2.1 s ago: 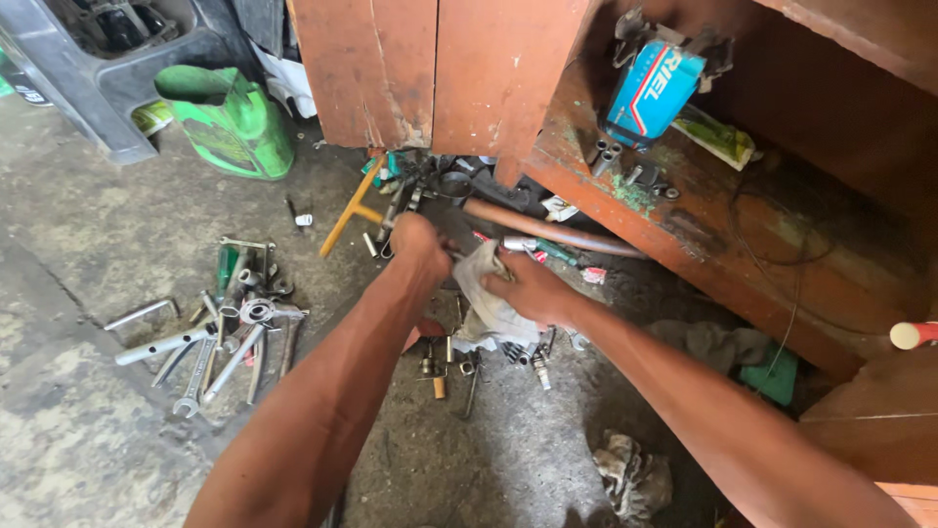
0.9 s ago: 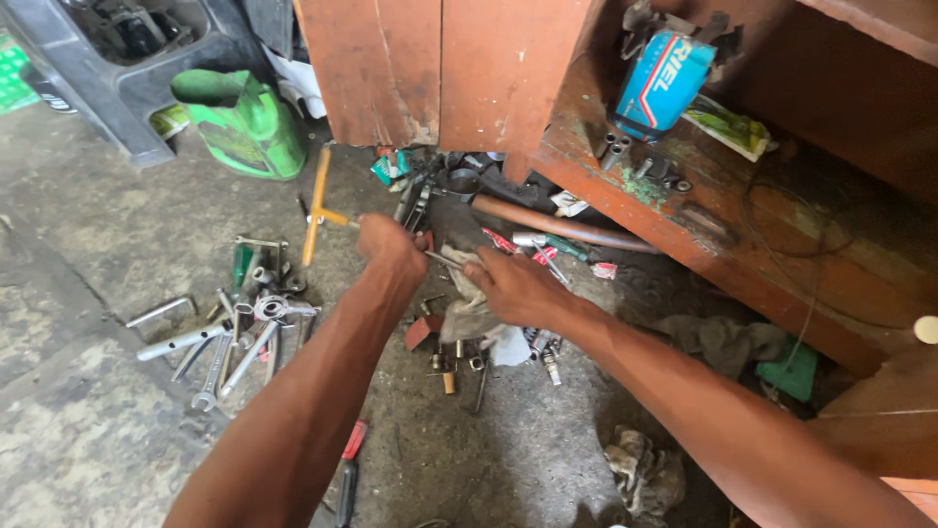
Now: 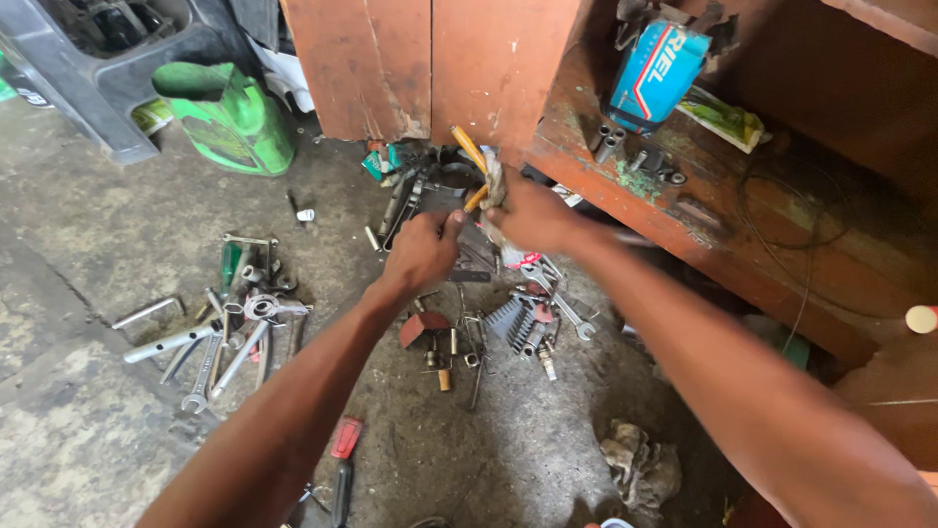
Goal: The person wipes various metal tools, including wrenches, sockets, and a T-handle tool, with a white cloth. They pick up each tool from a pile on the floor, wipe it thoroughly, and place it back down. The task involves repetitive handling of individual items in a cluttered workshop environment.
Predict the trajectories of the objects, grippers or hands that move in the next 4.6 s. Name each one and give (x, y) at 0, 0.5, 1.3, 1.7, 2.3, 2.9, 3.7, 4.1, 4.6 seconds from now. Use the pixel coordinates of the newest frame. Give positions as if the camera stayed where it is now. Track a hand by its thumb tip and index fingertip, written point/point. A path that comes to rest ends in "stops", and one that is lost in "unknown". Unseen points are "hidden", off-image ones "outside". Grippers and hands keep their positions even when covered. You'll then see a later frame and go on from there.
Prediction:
white cloth: (498, 205) (513, 269) (505, 203) (524, 288) (588, 270) (596, 263) (581, 257) (552, 269) (534, 267)
yellow T-handle wrench: (467, 210) (466, 201) (456, 217) (476, 219) (311, 197) (212, 267) (207, 273) stops
left hand: (458, 214)/(452, 231) (463, 203)/(448, 215) (449, 205)/(430, 249) (479, 216)/(452, 239) (310, 200)/(291, 225) (284, 279)/(274, 277) (366, 253)/(365, 231) (371, 260)/(372, 237) (239, 286)/(251, 244)
right hand: (485, 212)/(498, 172) (483, 174)/(505, 190) (483, 184)/(471, 183) (497, 206)/(509, 231) (562, 207)/(577, 228) (576, 239)/(589, 231) (583, 232)/(567, 226) (547, 250)/(527, 241) (520, 251)/(497, 241)

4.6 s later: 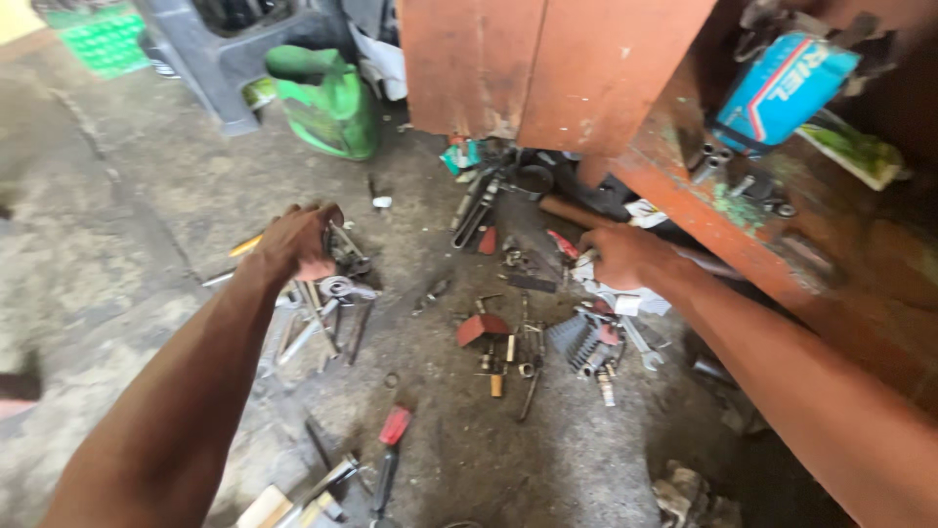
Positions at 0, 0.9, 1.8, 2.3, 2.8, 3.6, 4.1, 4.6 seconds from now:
white cloth: (616, 287) (679, 264) (729, 315) (708, 304) (699, 278) (647, 242) (615, 307) (613, 308)
large open-end wrench: (633, 334) (633, 334) (633, 334) (636, 321) (603, 302) (570, 246) (569, 224) (563, 223)
left hand: (320, 265)/(336, 224) (549, 274)/(558, 266) (611, 296)/(613, 290) (588, 298)/(596, 285) (587, 287)/(584, 277) (557, 203)/(551, 205) (562, 203)/(566, 215) (571, 210)/(565, 226)
right hand: (603, 269)/(578, 253) (714, 233)/(705, 226) (752, 287)/(755, 273) (722, 293)/(720, 278) (723, 234)/(714, 231) (704, 204)/(676, 188) (589, 243)/(568, 215) (565, 233)/(559, 199)

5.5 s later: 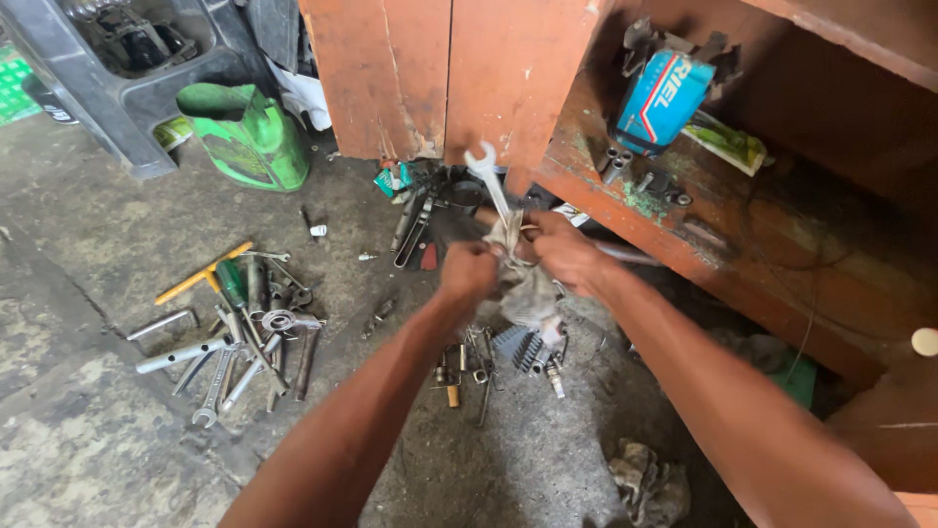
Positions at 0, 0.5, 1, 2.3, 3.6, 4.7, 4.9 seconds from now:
white cloth: (528, 286) (504, 313) (516, 277) (478, 280) (525, 314) (507, 321) (511, 312)
large open-end wrench: (497, 195) (453, 219) (435, 232) (475, 264) hidden hidden hidden
left hand: (496, 248)/(503, 257) (467, 210)/(492, 228) (433, 217)/(462, 226) (472, 266)/(471, 265) (486, 281)/(485, 276) (476, 299)/(474, 293) (478, 303)/(475, 299)
right hand: (518, 251)/(502, 235) (499, 271)/(509, 254) (519, 244)/(508, 224) (497, 273)/(496, 242) (488, 267)/(479, 256) (512, 303)/(501, 287) (525, 302)/(516, 291)

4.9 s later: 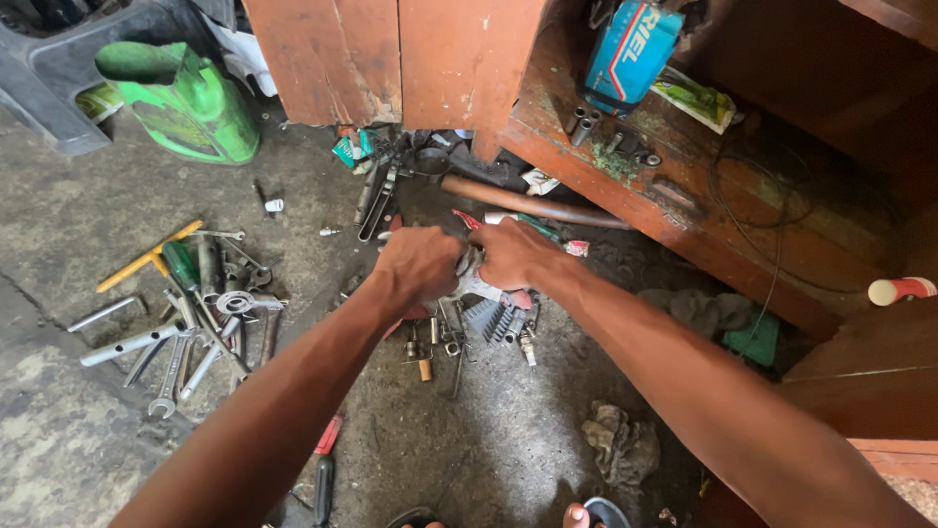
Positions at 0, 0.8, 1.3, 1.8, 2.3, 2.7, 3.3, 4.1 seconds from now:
white cloth: (478, 279) (586, 238) (598, 234) (589, 244) (587, 247) (586, 260) (606, 288) (590, 249)
large open-end wrench: hidden (255, 236) (184, 335) (255, 262) stops
large chrome socket: (497, 219) (497, 219) (497, 219) (497, 219) (497, 219) (513, 218) (512, 215) (540, 224)
left hand: (443, 272)/(440, 267) (253, 253)/(243, 248) (263, 288)/(232, 254) (451, 238)/(456, 216) (503, 221)/(505, 209) (505, 224)/(501, 201) (518, 207)/(514, 211) (544, 207)/(551, 213)
right hand: (492, 269)/(482, 257) (591, 218)/(595, 213) (626, 216)/(615, 201) (628, 212)/(620, 218) (590, 216)/(582, 225) (600, 246)/(590, 236) (621, 275)/(601, 263) (615, 209)/(599, 214)

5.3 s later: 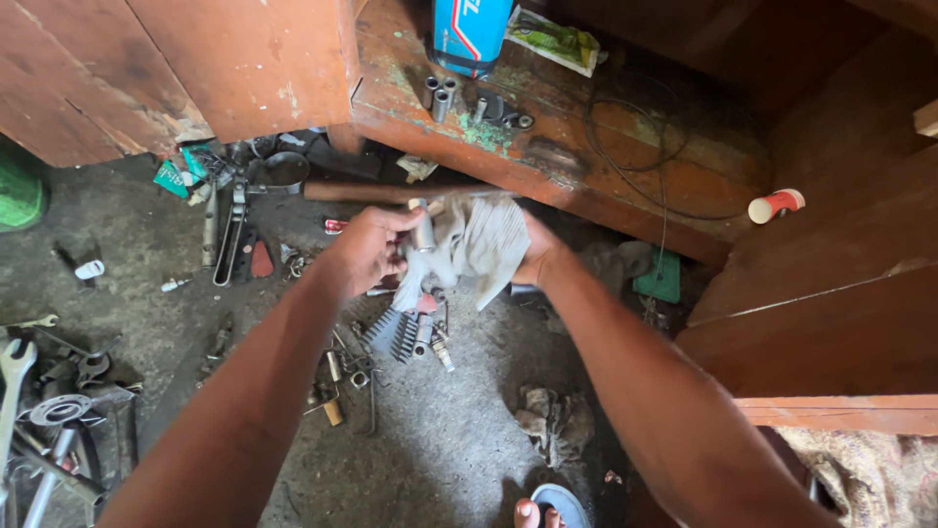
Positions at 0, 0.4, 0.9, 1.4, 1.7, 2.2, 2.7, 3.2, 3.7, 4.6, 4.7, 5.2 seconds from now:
white cloth: (469, 246) (451, 242) (452, 250) (446, 242) (459, 245) (453, 253) (443, 246) (458, 251) (449, 248) (466, 254) (465, 254) (468, 235)
large chrome socket: (421, 226) (418, 217) (416, 207) (413, 197) (424, 219) (409, 225) (420, 214) (418, 215) (417, 216) (421, 219) (428, 222) (438, 220)
left hand: (418, 211)/(427, 218) (437, 231)/(437, 233) (443, 210)/(462, 224) (411, 212)/(414, 190) (424, 236)/(427, 220) (406, 239)/(411, 223) (413, 215)/(404, 209) (435, 198)/(443, 201) (400, 201)/(414, 207) (398, 203)/(413, 206) (403, 205)/(422, 207) (419, 196)/(441, 208)
right hand: (487, 206)/(463, 221) (450, 206)/(430, 220) (440, 208)/(432, 219) (437, 228)/(435, 196) (461, 191)/(457, 198) (446, 232)/(432, 208) (460, 178)/(467, 187) (465, 185)/(458, 206) (443, 196)/(437, 198) (474, 185)/(460, 191) (468, 198)/(454, 198) (489, 187)/(466, 183)

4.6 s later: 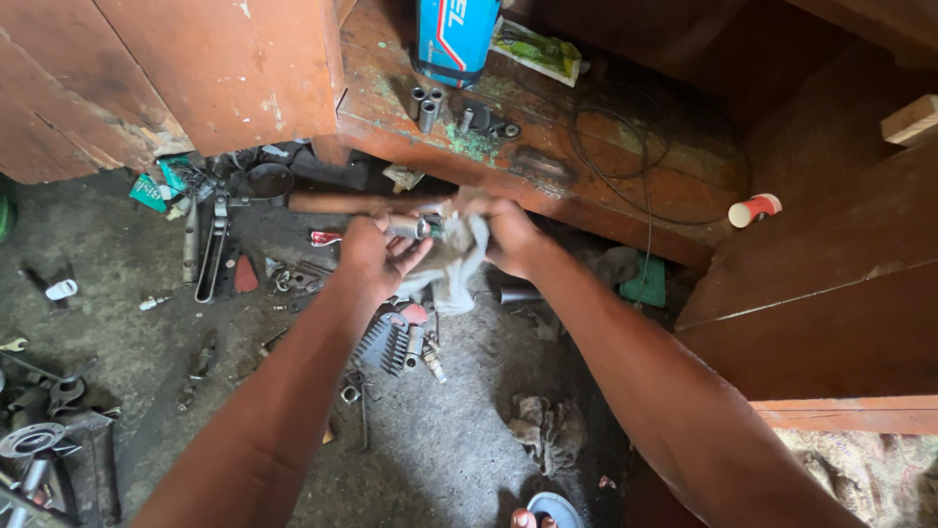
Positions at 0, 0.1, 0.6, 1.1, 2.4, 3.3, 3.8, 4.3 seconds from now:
white cloth: (453, 261) (452, 261) (455, 242) (454, 255) (435, 262) (416, 263) (428, 273) (423, 249)
large chrome socket: (407, 226) (414, 228) (425, 227) (422, 216) (408, 201) hidden hidden (382, 192)
left hand: (383, 210)/(399, 213) (389, 212)/(408, 214) (405, 203)/(427, 215) (399, 191)/(421, 201) (402, 192)/(413, 219) (379, 207)/(388, 217) (397, 200)/(402, 210) (402, 193)/(403, 193)
right hand: (460, 192)/(446, 197) (455, 204)/(441, 204) (475, 194)/(452, 189) (485, 223)/(475, 227) (426, 162)/(415, 173) (394, 182)/(395, 193) (383, 215)/(396, 224) (425, 169)/(427, 183)

